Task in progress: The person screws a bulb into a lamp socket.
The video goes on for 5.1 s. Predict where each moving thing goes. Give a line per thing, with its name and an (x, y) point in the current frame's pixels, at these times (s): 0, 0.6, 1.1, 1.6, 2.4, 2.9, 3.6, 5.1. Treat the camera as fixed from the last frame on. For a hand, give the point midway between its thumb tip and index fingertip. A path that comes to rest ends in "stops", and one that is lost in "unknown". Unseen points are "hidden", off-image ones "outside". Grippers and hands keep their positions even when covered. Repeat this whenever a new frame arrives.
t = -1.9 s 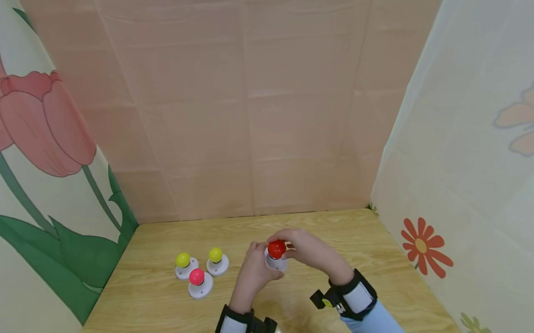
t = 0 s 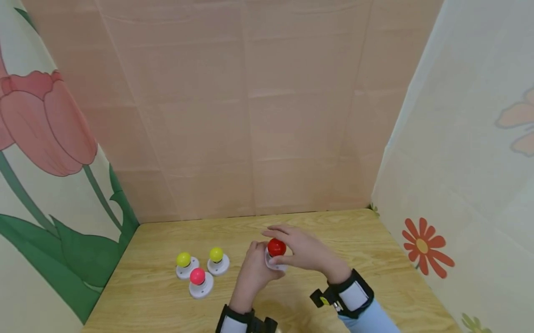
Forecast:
right hand: (280, 248) (284, 251) (280, 246) (286, 251) (285, 252) (281, 247) (280, 247) (342, 262)

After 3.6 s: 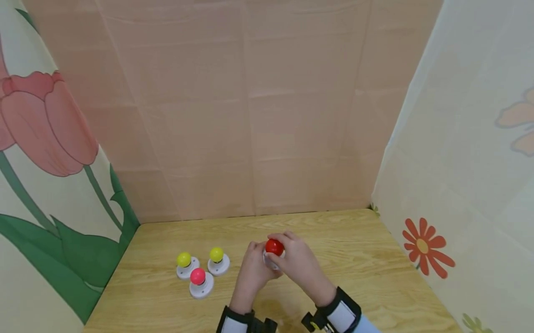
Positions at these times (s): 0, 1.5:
right hand: (280, 247) (342, 262)

